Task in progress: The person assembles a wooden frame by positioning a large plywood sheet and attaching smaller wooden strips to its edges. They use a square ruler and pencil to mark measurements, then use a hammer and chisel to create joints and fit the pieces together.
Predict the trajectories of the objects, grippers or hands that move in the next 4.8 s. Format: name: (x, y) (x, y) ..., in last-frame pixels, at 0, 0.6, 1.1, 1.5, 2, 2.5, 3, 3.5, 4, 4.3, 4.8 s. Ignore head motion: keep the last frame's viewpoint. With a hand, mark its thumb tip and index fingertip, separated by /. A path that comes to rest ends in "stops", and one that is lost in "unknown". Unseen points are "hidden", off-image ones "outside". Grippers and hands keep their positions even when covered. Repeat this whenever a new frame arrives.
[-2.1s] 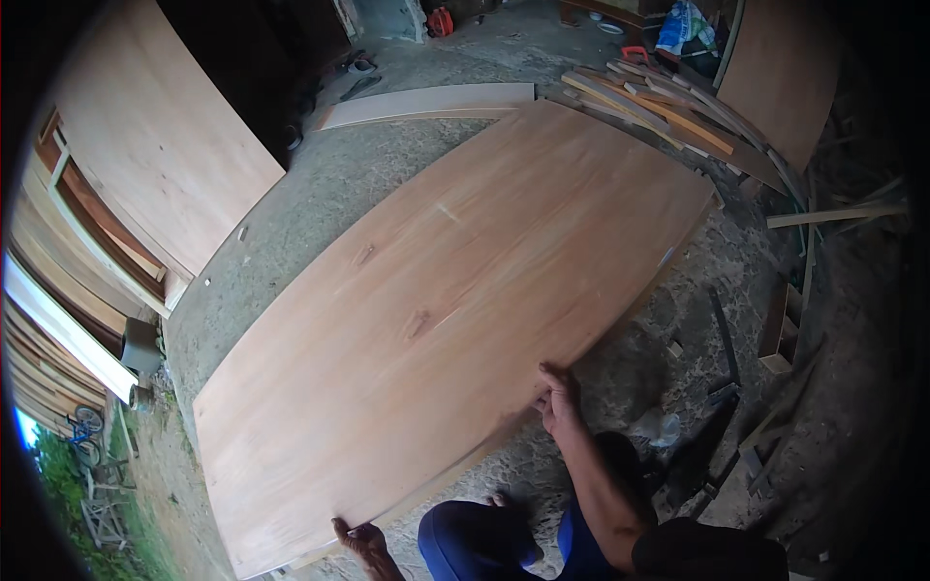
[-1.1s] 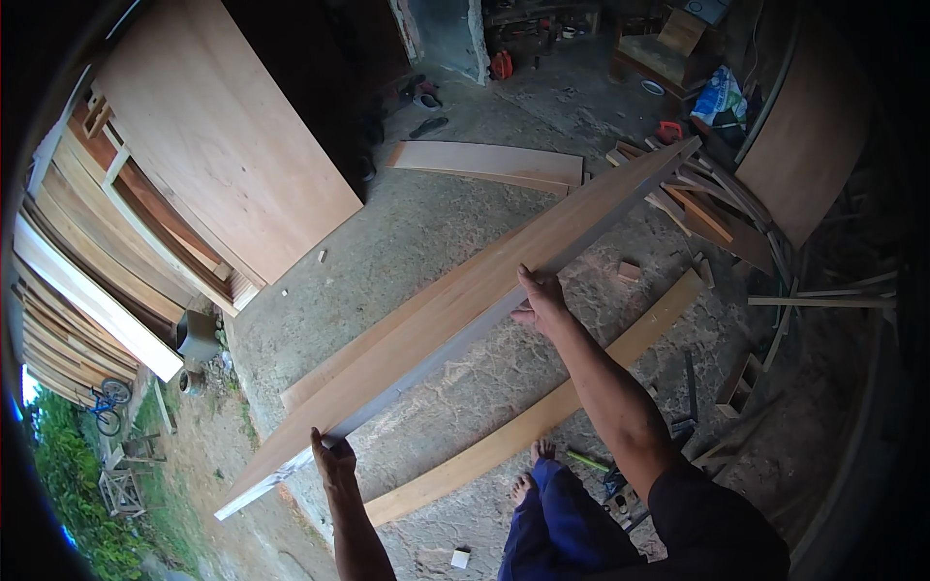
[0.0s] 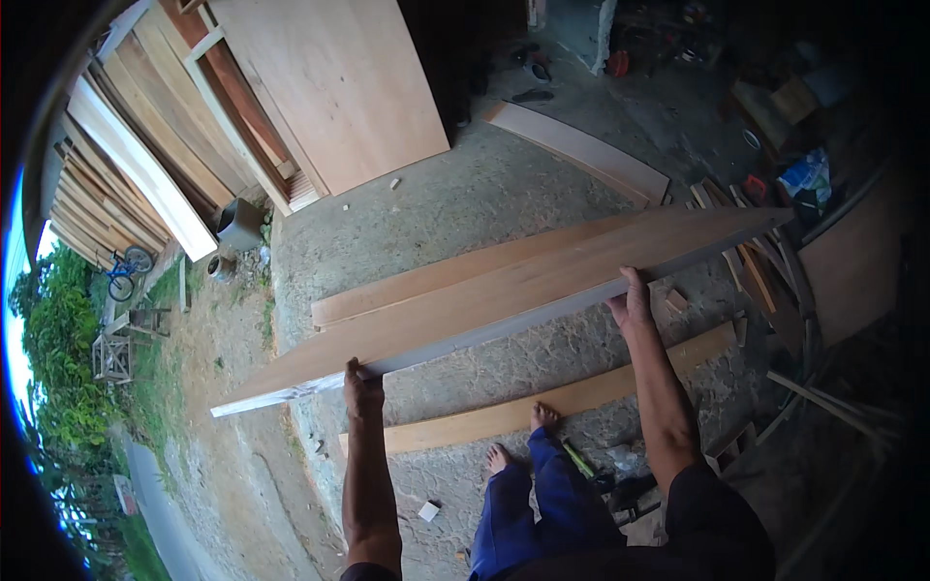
large plywood panel with wooden side rails: (487, 298) (605, 403) (611, 417) (565, 436) (502, 440) (384, 469) (406, 438) (443, 458) (426, 484) (418, 469) (416, 400)
left hand: (351, 357)/(354, 350) (353, 444)/(346, 440) (398, 467)/(379, 456) (391, 468)/(402, 460) (415, 458)/(422, 457) (402, 545)/(389, 534) (329, 571)/(335, 566) (267, 525)/(249, 500) (270, 497)/(270, 475) (263, 478)/(259, 462) (250, 399)/(248, 382)
right hand: (623, 265)/(619, 256) (660, 370)/(659, 364) (691, 382)/(684, 378) (703, 384)/(692, 379) (617, 394)/(636, 362) (359, 497)/(342, 466) (366, 491)/(352, 464) (341, 497)/(335, 472) (326, 483)/(333, 471) (323, 491)/(350, 495) (324, 476)/(339, 479)

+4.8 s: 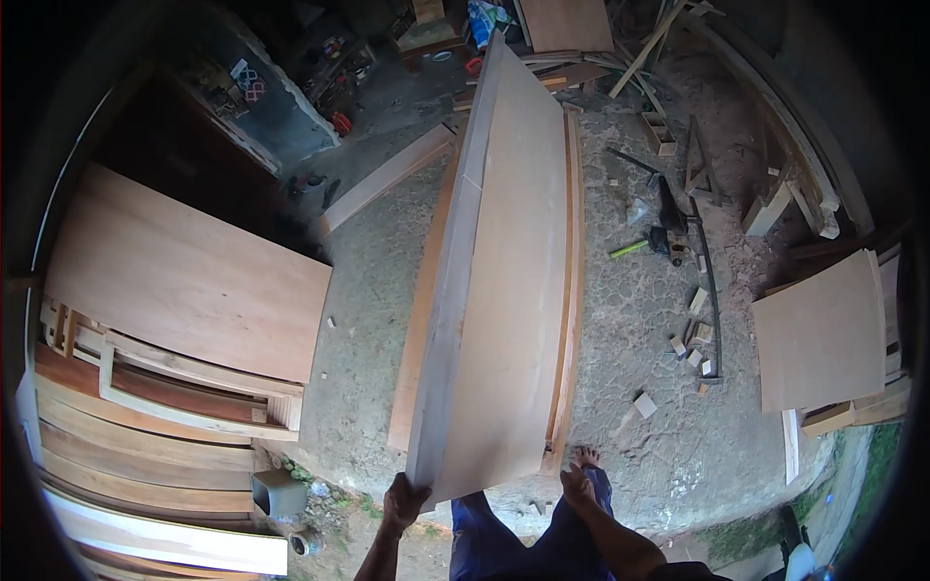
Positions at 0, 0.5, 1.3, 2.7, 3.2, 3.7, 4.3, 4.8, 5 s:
large plywood panel with wooden side rails: (501, 276) (490, 296) (503, 308) (512, 324) (499, 260) stops
left hand: (431, 490)/(412, 483) (376, 453)/(376, 449) (376, 435)/(385, 446) (400, 413)/(392, 417) (486, 460)/(486, 459) (479, 436)/(480, 439) (551, 420)/(552, 424) (637, 195)/(631, 203) (615, 206)/(616, 211)
right hand: (562, 473)/(573, 466) (547, 478)/(561, 476) (601, 443)/(595, 457) (582, 444)/(593, 447) (489, 507)/(496, 502) (678, 444)/(677, 440) (703, 462)/(695, 464) (731, 341)/(720, 348) (719, 294)/(715, 300)

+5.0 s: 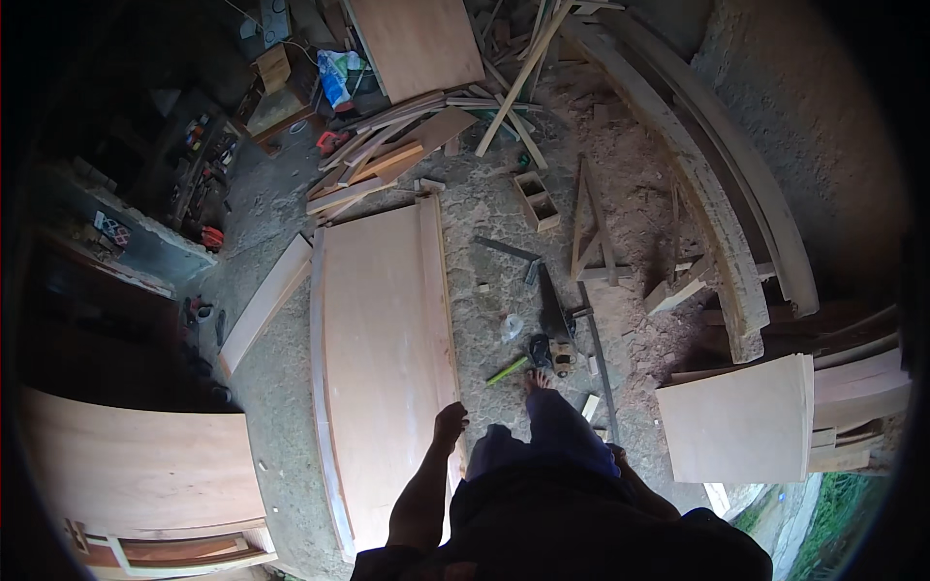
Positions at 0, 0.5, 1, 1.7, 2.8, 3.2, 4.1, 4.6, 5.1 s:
short pale wooden plank: (346, 195) (346, 195) (346, 195) (346, 195) (346, 195) (353, 197) (358, 200) (359, 198) (386, 222)
left hand: (460, 407)/(465, 406) (447, 408)/(448, 410) (426, 250)/(429, 258) (453, 269)/(456, 276) (436, 238)/(418, 246) (435, 233)/(421, 243) (433, 235)/(420, 244) (433, 233)/(420, 242) (426, 238)/(415, 246)
right hand: (599, 443)/(595, 445) (599, 304)/(598, 310) (540, 244)/(543, 237) (496, 199)/(493, 198) (413, 210)/(412, 211) (401, 190)/(403, 188) (401, 196)/(403, 195) (385, 202)/(385, 206) (436, 228)/(429, 221)

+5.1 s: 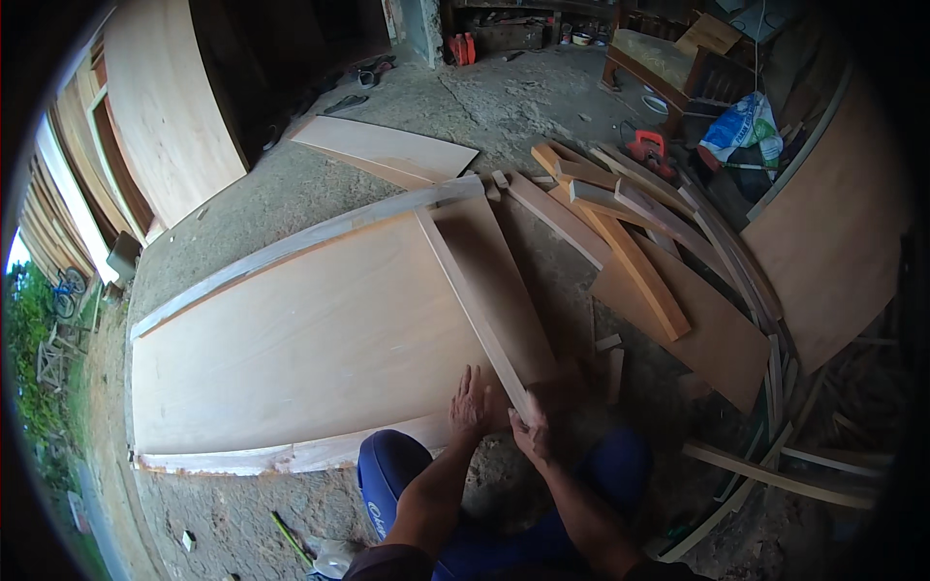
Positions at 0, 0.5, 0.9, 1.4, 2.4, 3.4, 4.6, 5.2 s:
short pale wooden plank: (474, 312) (371, 338) (384, 347) (399, 331) (390, 337) (378, 347) stops
metal try square: (517, 521) (517, 521) (517, 521) outside outside (316, 407) (419, 303) (520, 427)
small open wooden box: (649, 569) (649, 569) (649, 569) (649, 569) (649, 569) (649, 569) (627, 573) (644, 536)
left hand: (491, 390)/(474, 367) (411, 379)/(380, 361) (326, 537)/(321, 532) (455, 579)/outside (419, 572)/(408, 576) (221, 432)/(209, 409) (398, 288)/(400, 273) (518, 364)/(519, 349)
right hand: (509, 412)/(523, 391) (468, 424)/(464, 396) (471, 412)/(469, 397) (492, 396)/(491, 381) (480, 409)/(479, 389) (506, 501)/(522, 470) outside/(582, 577) (629, 566)/(653, 552)

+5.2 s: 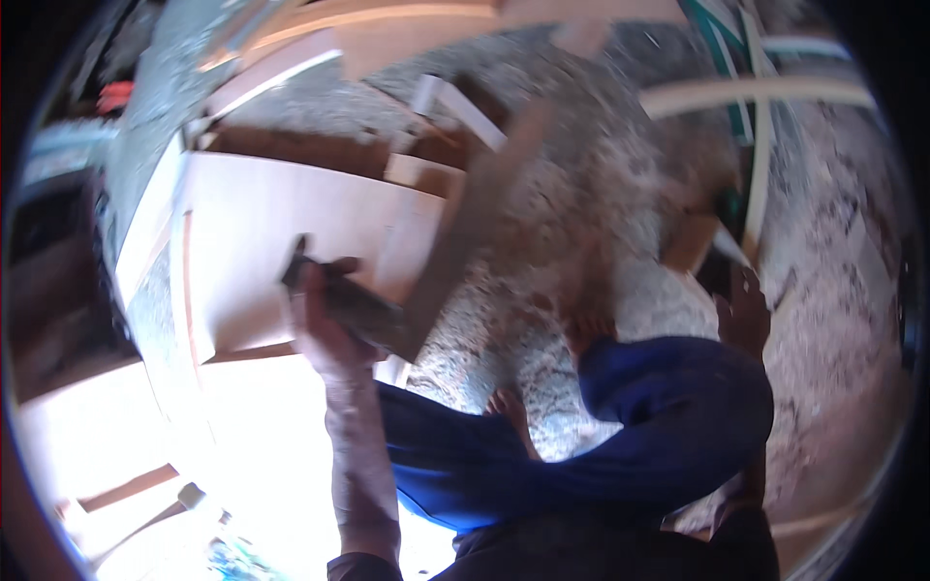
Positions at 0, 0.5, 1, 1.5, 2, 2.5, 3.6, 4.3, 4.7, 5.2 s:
short pale wooden plank: (262, 357) (262, 357) (262, 357) (262, 357) (262, 357) (262, 357) (262, 357) (364, 318) (377, 362) (367, 352)
metal try square: (443, 269) (314, 294) (323, 213) (330, 176) (325, 176) (321, 201) (297, 313) (373, 91) (413, 236) (425, 251)
green pencil: hidden hidden hidden hidden hidden hidden (297, 375) (349, 337) (362, 361) (450, 268)
left hand: (304, 270)/(304, 242) (222, 397)/(239, 364) (263, 510)/(212, 500) (574, 473)/(580, 469) (575, 467)/(578, 467) (585, 462)/(593, 459) (329, 375)/(288, 365) (374, 362)/(332, 318) (381, 364)/(347, 345) (461, 253)/(444, 218)
right hand: (720, 297)/(735, 264) (422, 201)/(381, 188) (380, 184)/(375, 159) (381, 172)/(378, 144) (376, 162)/(377, 137) (390, 192)/(379, 171) (381, 301)/(361, 276) (425, 142)/(420, 139) (460, 261)/(467, 268) (478, 290)/(451, 265)

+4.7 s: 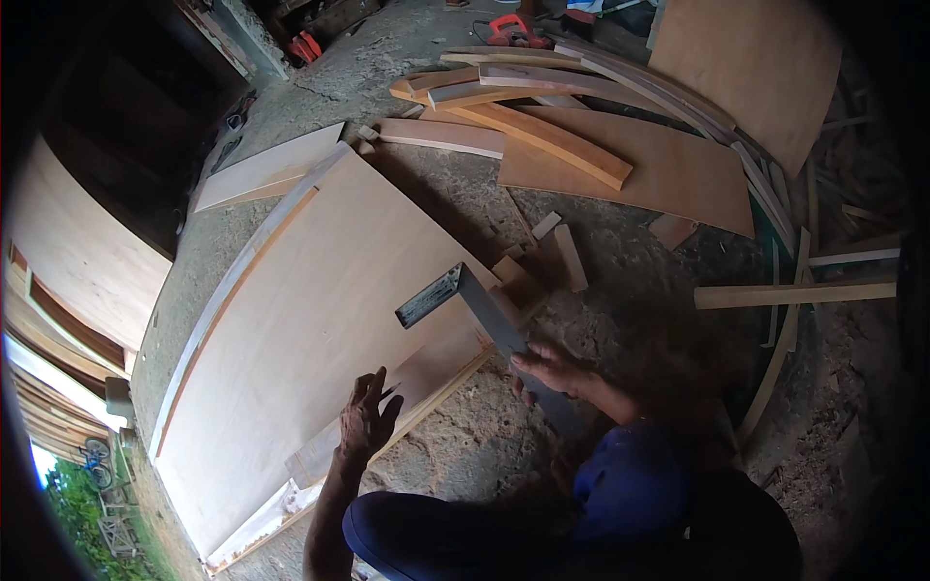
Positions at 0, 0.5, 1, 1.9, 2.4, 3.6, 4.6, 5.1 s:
short pale wooden plank: (400, 399) (398, 387) (398, 387) (398, 387) (398, 387) (479, 291) (453, 204) (460, 204)
metal try square: (491, 320) (497, 333) (500, 332) (511, 350) (510, 342) hidden hidden hidden
green pencil: (389, 391) (507, 355) (541, 373) (582, 313) (528, 330) (551, 355) (503, 205) (513, 203)
left hand: (403, 402)/(386, 371) (527, 343)/(521, 318) (458, 312)/(440, 285) (458, 310)/(446, 284) (462, 310)/(442, 278) (423, 227)/(406, 248) (487, 298)/(481, 295) (493, 299)/(484, 294)
right hand: (516, 355)/(515, 365) (517, 383)/(504, 357) (538, 375)/(524, 376) (579, 312)/(569, 320) (521, 332)/(519, 311) (538, 375)/(543, 334) (493, 216)/(501, 227) (502, 214)/(513, 224)

